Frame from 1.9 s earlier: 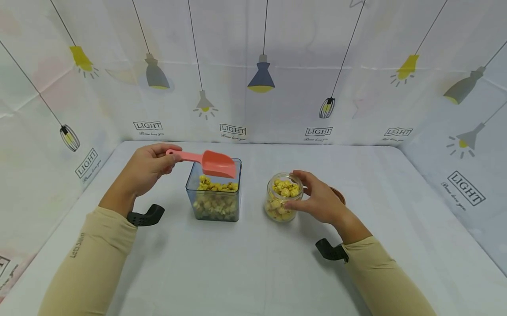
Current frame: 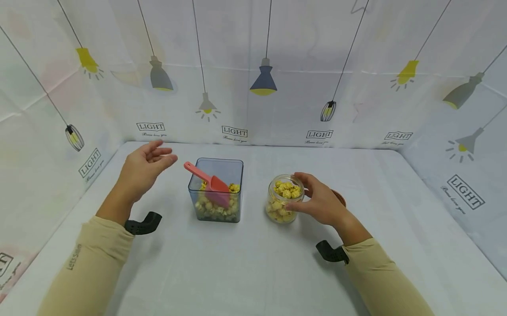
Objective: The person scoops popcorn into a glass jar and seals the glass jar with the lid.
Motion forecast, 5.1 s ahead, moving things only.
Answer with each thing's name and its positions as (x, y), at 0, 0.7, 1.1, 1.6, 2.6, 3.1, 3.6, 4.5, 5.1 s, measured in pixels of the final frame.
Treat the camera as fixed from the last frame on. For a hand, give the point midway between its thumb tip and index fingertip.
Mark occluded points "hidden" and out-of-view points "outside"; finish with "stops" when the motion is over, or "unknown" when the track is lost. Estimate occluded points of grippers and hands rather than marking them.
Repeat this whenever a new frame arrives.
round brown jar lid: (340, 197) (340, 197) (340, 197) (340, 197) (340, 197) (329, 204) (321, 200) (292, 190) (288, 191)
left hand: (181, 149) (258, 174) (283, 190) (285, 188) (289, 191) stops
right hand: (295, 188) (297, 188) (299, 189) (300, 190) (333, 197) (332, 200) (323, 191) (289, 180) (286, 182)

